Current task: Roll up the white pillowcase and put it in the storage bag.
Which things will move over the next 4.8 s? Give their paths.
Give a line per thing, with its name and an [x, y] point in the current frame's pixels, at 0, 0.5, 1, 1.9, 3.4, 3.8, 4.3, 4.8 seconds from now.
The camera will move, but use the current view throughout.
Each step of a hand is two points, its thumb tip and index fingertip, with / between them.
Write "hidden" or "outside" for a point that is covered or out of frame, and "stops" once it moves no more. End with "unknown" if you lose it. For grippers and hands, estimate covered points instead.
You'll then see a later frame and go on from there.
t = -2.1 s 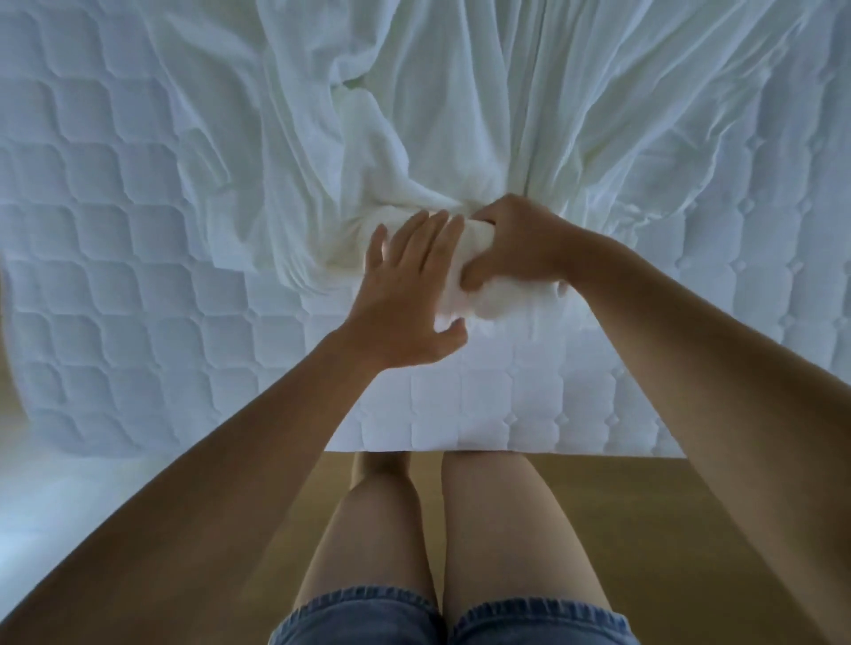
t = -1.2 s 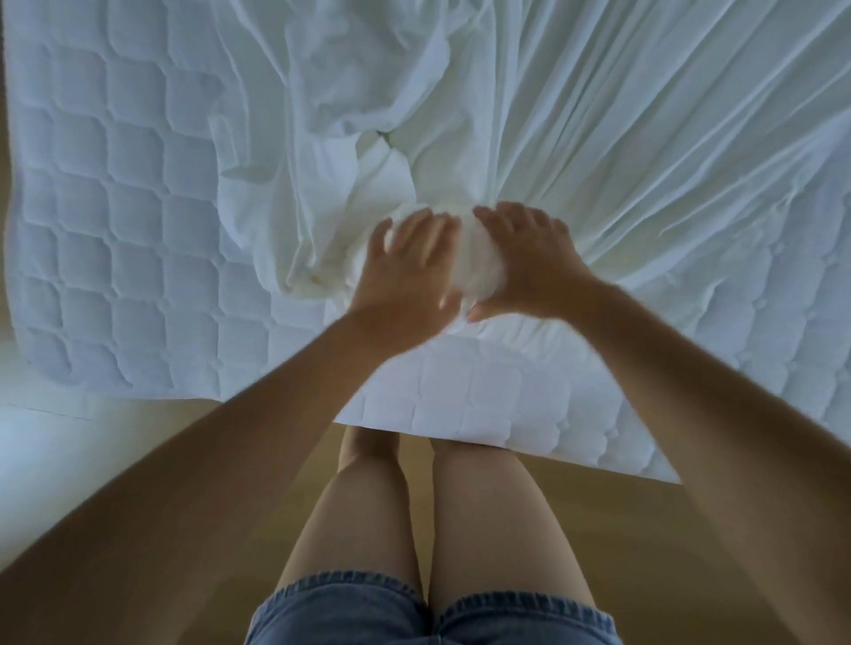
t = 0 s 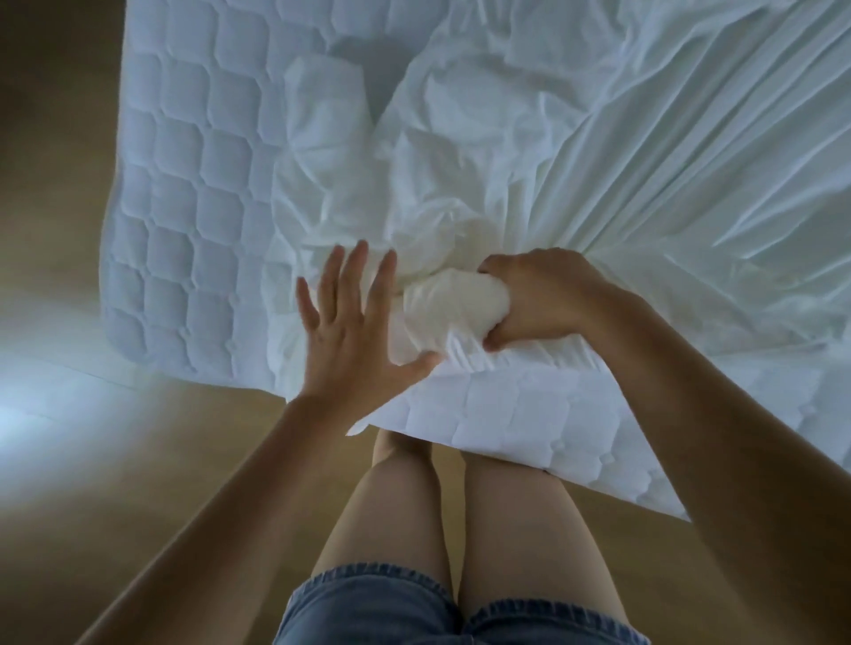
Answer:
white pillowcase: [512, 206] [489, 211] [569, 175] [626, 173] [679, 236] [695, 257] [729, 242] [829, 170]
left hand: [442, 354]/[385, 251] [397, 275]/[290, 268] [471, 248]/[499, 244] [551, 256]/[484, 114] [612, 355]/[641, 242] [644, 329]/[657, 254] [665, 267]/[647, 225] [793, 179]/[713, 162]
right hand: [479, 348]/[474, 279] [470, 337]/[465, 255] [534, 322]/[514, 168] [563, 249]/[576, 208] [572, 309]/[553, 297] [564, 405]/[639, 340] [595, 381]/[656, 243] [713, 245]/[836, 195]

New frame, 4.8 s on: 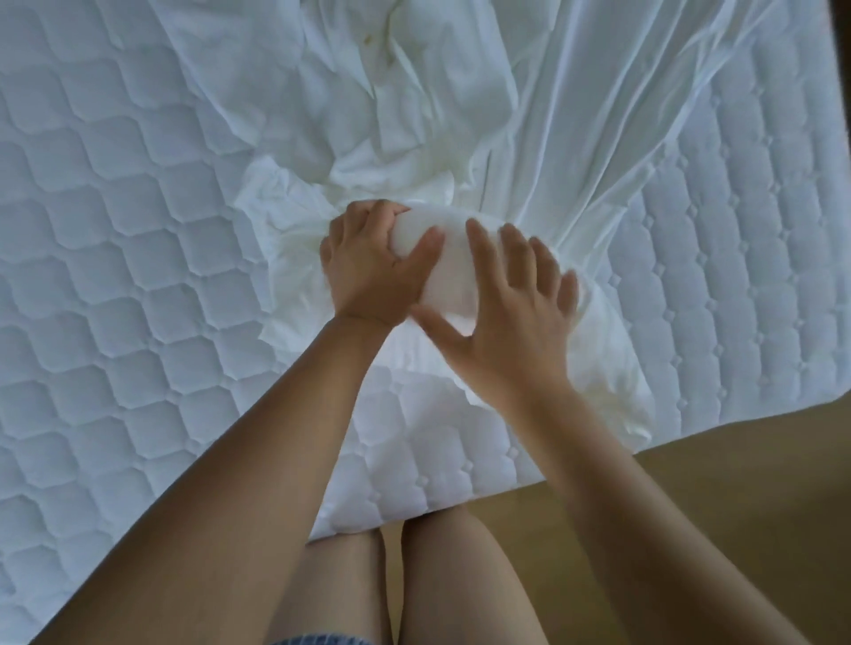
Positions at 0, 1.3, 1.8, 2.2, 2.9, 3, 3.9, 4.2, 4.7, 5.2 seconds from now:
white pillowcase: [459, 206] [403, 154] [346, 257] [330, 287] [353, 317] [364, 300] [506, 185] [536, 182] [507, 190] [494, 196]
left hand: [435, 228]/[407, 218] [376, 148]/[313, 146] [282, 311]/[233, 309] [273, 369]/[284, 361] [353, 363]/[296, 352] [380, 332]/[325, 332] [561, 277]/[556, 183] [564, 222]/[543, 124] [525, 221]/[465, 143] [502, 161]/[438, 126]
right hand: [410, 303]/[474, 220] [395, 137]/[432, 115] [302, 289]/[341, 264] [299, 307]/[364, 280] [279, 489]/[315, 365] [289, 513]/[323, 384] [611, 213]/[633, 198] [584, 170]/[566, 159] [555, 168]/[543, 206] [526, 161]/[524, 164]

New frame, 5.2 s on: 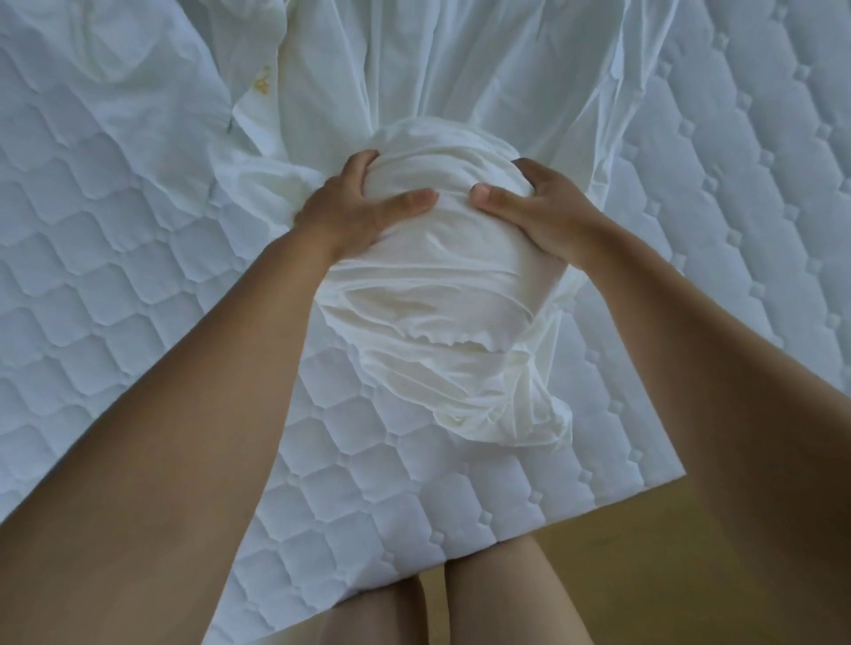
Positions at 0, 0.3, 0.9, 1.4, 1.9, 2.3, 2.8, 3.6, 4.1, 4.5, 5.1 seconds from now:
white pillowcase: [445, 226] [409, 281] [402, 331] [383, 305] [331, 177] [335, 159] [361, 229] [353, 207] [363, 301] [425, 372] [429, 322]
left hand: [436, 193]/[379, 156] [383, 257]/[337, 254] [455, 417]/[437, 333] [397, 294]/[374, 222] [358, 267]/[288, 129] [343, 197]/[294, 113] [379, 229]/[326, 227] [361, 265]/[299, 127] [337, 369]/[395, 241] [402, 456]/[436, 334] [462, 286]/[439, 207]
right hand: [464, 187]/[478, 180] [412, 227]/[439, 252] [473, 284]/[486, 277] [405, 362]/[429, 323] [304, 125]/[351, 102] [327, 175]/[393, 143] [396, 231]/[436, 282] [330, 147]/[365, 136] [425, 286]/[422, 297] [472, 327]/[484, 325] [416, 384]/[462, 289]

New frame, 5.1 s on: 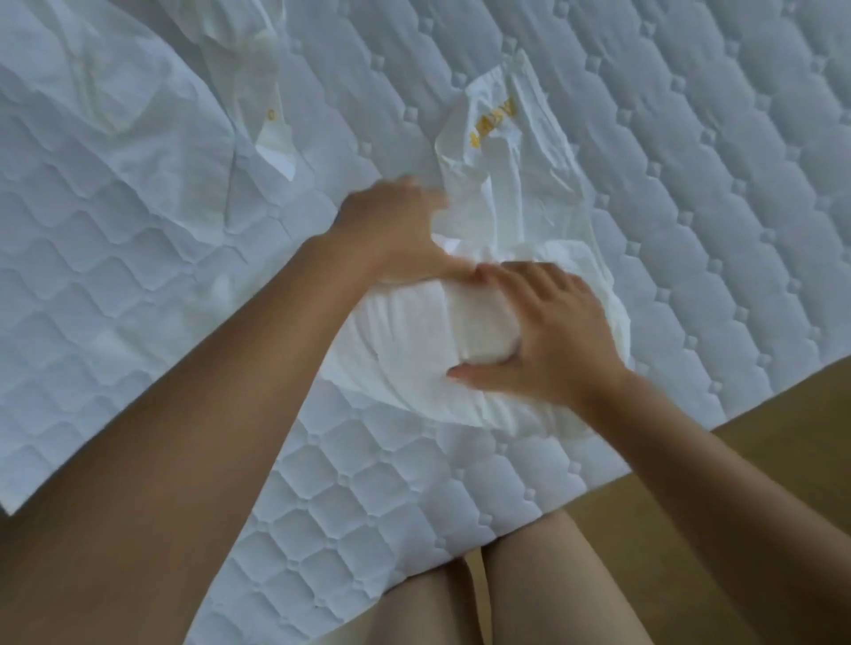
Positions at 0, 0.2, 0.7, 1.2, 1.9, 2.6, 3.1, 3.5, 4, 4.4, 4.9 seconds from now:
white pillowcase: [452, 313] [461, 254] [487, 193] [475, 173] [513, 226] [510, 226] [510, 224] [505, 225] [429, 480] outside outside
left hand: [479, 273]/[445, 201] [464, 212]/[406, 159] [498, 61]/[439, 58] [452, 94]/[352, 94] [450, 168]/[412, 211] [446, 185]/[429, 210] [475, 177]/[403, 192] [455, 187]/[409, 200] [336, 466]/[347, 458] outside outside
right hand: [450, 372]/[479, 277] [488, 228]/[504, 185] [515, 159]/[577, 107] [532, 116]/[576, 89] [588, 145]/[596, 146] [591, 147]/[574, 159] [582, 147]/[569, 160] [584, 153]/[572, 162] [483, 365]/[482, 343] outside outside

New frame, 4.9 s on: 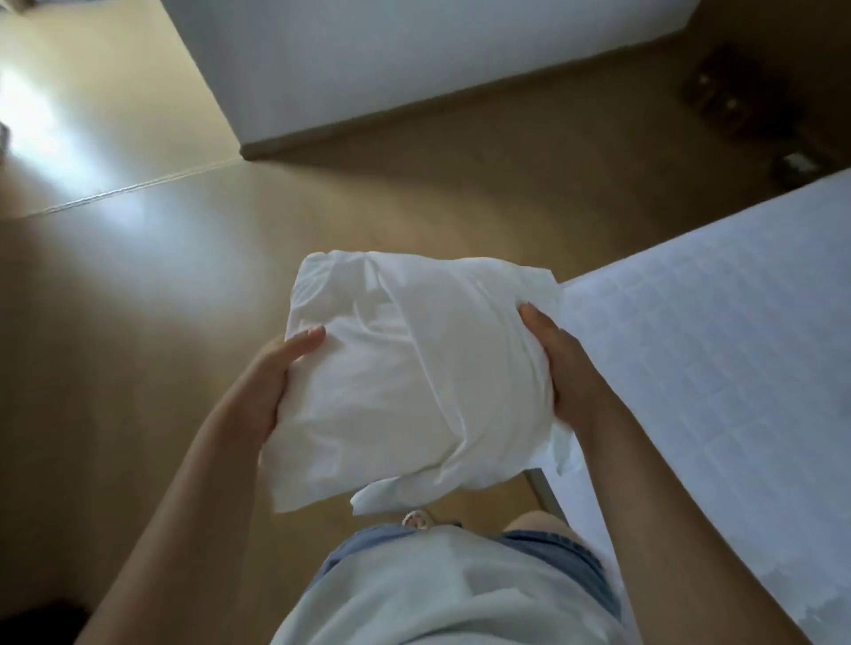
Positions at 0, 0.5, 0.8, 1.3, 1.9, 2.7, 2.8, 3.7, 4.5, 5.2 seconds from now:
white pillowcase: [415, 375] [312, 230] [252, 124] [109, 62] outside outside outside outside outside outside
left hand: [332, 347]/[358, 337] [235, 211]/[257, 217] [173, 94]/[201, 129] [24, 41]/[56, 58] outside outside outside outside outside outside
right hand: [518, 301]/[501, 301] [353, 155]/[366, 181] [276, 40]/[295, 94] outside/[155, 38] outside outside outside outside outside outside

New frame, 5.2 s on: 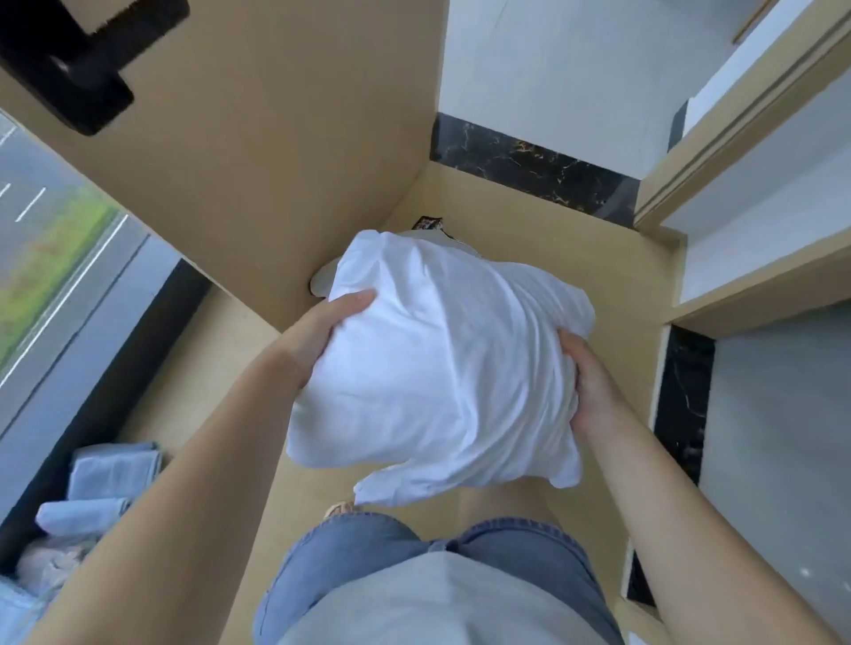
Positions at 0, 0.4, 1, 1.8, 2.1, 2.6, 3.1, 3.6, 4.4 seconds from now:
white pillowcase: [439, 366] [488, 279] [462, 233] [470, 204] [461, 233] [461, 320] [503, 309] [509, 285] [504, 303]
houndstooth storage bag: [428, 231] [428, 231] [456, 303] [488, 295] [473, 311] [443, 276] [453, 292] [461, 271] [466, 257]
left hand: [379, 295]/[396, 310] [402, 231]/[430, 239] [424, 331]/[421, 324] [437, 287]/[445, 304] [399, 347]/[418, 340] [426, 398]/[440, 391] [428, 368]/[444, 369] [484, 326]/[490, 326] [506, 331]/[512, 331]
right hand: [550, 331]/[520, 334] [559, 240]/[536, 257] [528, 196]/[510, 202] [505, 156]/[491, 167] [479, 182]/[472, 190] [452, 309]/[428, 279] [494, 333]/[451, 314] [515, 314]/[479, 311] [541, 289]/[496, 281]

